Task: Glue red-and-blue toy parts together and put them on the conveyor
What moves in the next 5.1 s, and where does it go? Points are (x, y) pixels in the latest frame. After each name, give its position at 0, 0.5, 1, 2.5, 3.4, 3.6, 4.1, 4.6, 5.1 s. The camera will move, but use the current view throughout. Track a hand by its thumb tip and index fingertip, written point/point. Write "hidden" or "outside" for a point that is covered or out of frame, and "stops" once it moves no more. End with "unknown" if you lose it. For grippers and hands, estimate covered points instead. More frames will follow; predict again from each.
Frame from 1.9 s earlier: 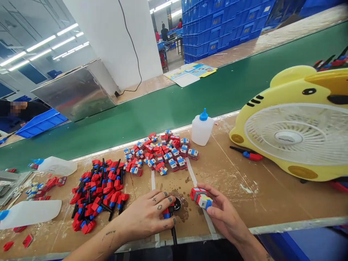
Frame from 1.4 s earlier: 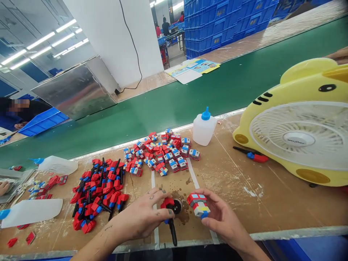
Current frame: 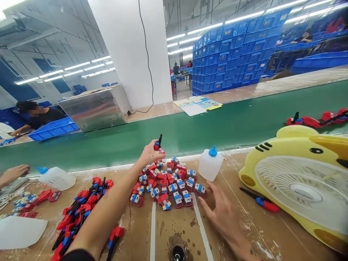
red toy arm with black barrel: (158, 144) (170, 142) (205, 140) stops
red, white and blue toy body: (161, 152) (168, 149) (207, 143) stops
red toy arm with black barrel: hidden hidden (103, 243) (131, 255) (167, 242) (167, 233) (160, 207) (157, 142) (165, 143)
red, white and blue toy body: (200, 189) (202, 187) hidden outside (202, 249) (193, 245) (168, 222) (159, 149) (165, 149)
left hand: (165, 155)/(160, 143) (170, 148)/(168, 143) (117, 218)/(117, 215) (136, 256)/(146, 239) (168, 256)/(170, 228) (171, 249)/(170, 222) (181, 226)/(163, 196) (162, 151)/(158, 142) (167, 146)/(164, 143)
right hand: (203, 194)/(206, 180) (202, 193)/(199, 185) unknown

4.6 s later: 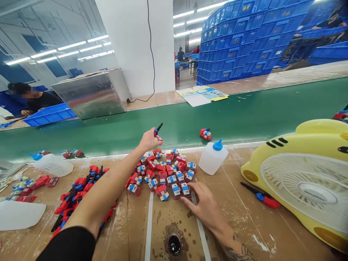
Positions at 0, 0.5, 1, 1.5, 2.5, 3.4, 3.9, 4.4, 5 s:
red toy arm with black barrel: (157, 133) (165, 134) (203, 134) stops
red, white and blue toy body: (159, 140) (165, 141) (205, 138) stops
red toy arm with black barrel: hidden hidden (107, 215) (133, 224) (138, 224) (168, 245) (160, 216) (168, 199) (167, 132)
red, white and blue toy body: (185, 189) (190, 189) (194, 185) (194, 186) (196, 193) (203, 229) (186, 226) (180, 215) (167, 138)
left hand: (162, 142)/(157, 132) (167, 137)/(164, 134) (104, 205)/(101, 207) (115, 234)/(129, 222) (128, 241)/(140, 228) outside (167, 238)/(167, 218) (180, 228)/(172, 200) (170, 136)/(167, 133)
right hand: (185, 195)/(186, 185) (190, 191)/(185, 181) (196, 188)/(190, 178) (194, 191)/(191, 181) (207, 214)/(190, 188) (214, 260)/(207, 224) (191, 254)/(189, 219) (175, 232)/(178, 211) (172, 194)/(174, 184)

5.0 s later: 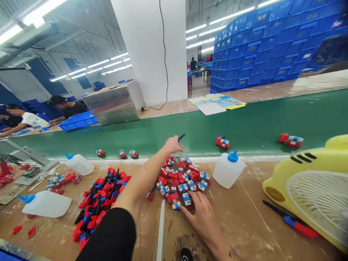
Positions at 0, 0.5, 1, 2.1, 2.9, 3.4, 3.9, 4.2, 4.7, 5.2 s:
red toy arm with black barrel: (179, 140) (184, 142) (252, 145) stops
red, white and blue toy body: (179, 146) (185, 147) (256, 149) stops
red toy arm with black barrel: hidden hidden (128, 185) (145, 220) outside (175, 249) (169, 238) (170, 234) (184, 223) (213, 229)
red, white and blue toy body: (186, 199) (190, 201) (178, 190) (180, 198) outside outside (202, 258) (210, 258) outside outside
left hand: (183, 144)/(180, 142) (187, 147)/(183, 142) (128, 189)/(125, 185) (138, 230)/(149, 215) outside outside/(176, 252) (173, 260)/(172, 238) (173, 252)/(172, 235) (188, 231)/(188, 220) (207, 227)/(215, 236)
right hand: (184, 204)/(187, 194) (188, 204)/(188, 195) (175, 190)/(177, 187) (182, 200)/(178, 189) outside/(229, 253) outside/(219, 248) outside/(202, 240) outside/(209, 239) outside/(238, 249) outside/(244, 255)

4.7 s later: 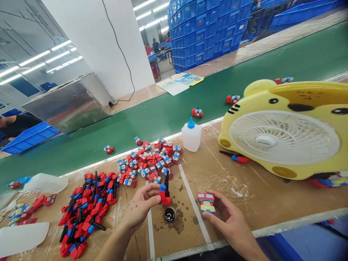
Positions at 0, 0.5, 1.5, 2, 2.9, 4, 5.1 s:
red toy arm with black barrel: (164, 192) (189, 187) stops
red, white and blue toy body: (207, 203) (209, 204) (212, 204) (214, 204) (210, 206) (211, 209) (159, 185)
red toy arm with black barrel: hidden hidden hidden (106, 200) (131, 221) (169, 226) (147, 178)
left hand: (164, 197)/(165, 188) (181, 188)/(188, 191) (106, 224)/(111, 214) (109, 198)/(108, 204) (127, 226)/(133, 216) (161, 226)/(175, 226) (158, 188)/(145, 169)

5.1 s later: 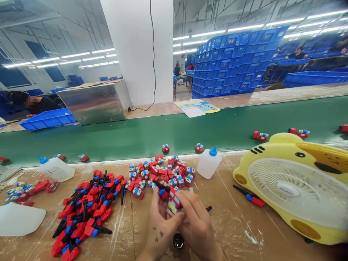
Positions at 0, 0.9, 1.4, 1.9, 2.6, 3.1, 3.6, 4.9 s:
red, white and blue toy body: (174, 202) (144, 153) (156, 151) stops
red toy arm with black barrel: (163, 192) (141, 144) (175, 145) stops
red, white and blue toy body: (200, 148) (208, 137) (206, 168) (202, 240) (201, 245) (213, 247) (207, 242) (161, 149)
red toy arm with black barrel: hidden hidden (95, 191) (120, 192) (139, 228) (180, 248) (184, 238) (164, 140)
red, white and blue toy body: (165, 149) (165, 149) (165, 149) (165, 149) (165, 149) (165, 149) (165, 149) (208, 144)
left hand: (179, 206)/(163, 182) (148, 148)/(146, 144) (111, 194)/(112, 189) (124, 188)/(126, 185) (135, 231)/(135, 220) (165, 247)/(179, 245) (174, 244)/(183, 234) (167, 146)/(165, 144)
right hand: (176, 208)/(173, 193) (206, 127)/(207, 127) unknown

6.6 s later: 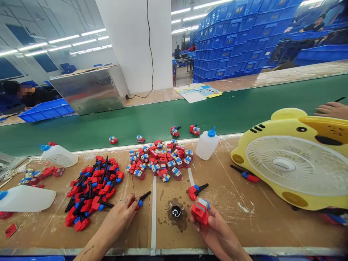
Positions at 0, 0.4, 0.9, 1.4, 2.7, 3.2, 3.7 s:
red, white and blue toy body: (201, 211) (204, 212) (210, 217) (198, 213) (149, 129) (164, 127) (177, 124)
red toy arm with black barrel: (139, 202) (159, 212) (183, 220) (174, 197) (145, 123) (178, 124) (177, 122)
red, white and blue toy body: (141, 139) (141, 139) (141, 139) (141, 139) (161, 132) hidden hidden
left hand: (134, 206)/(139, 202) (153, 215)/(162, 205) (174, 219)/(185, 220) (174, 211)/(172, 194) (156, 133)/(149, 126) (180, 129)/(179, 126) (135, 140)/(136, 137)
right hand: (209, 217)/(197, 204) (204, 222)/(201, 204) (217, 224)/(206, 210) (197, 226)/(195, 200) (162, 137)/(160, 132) unknown

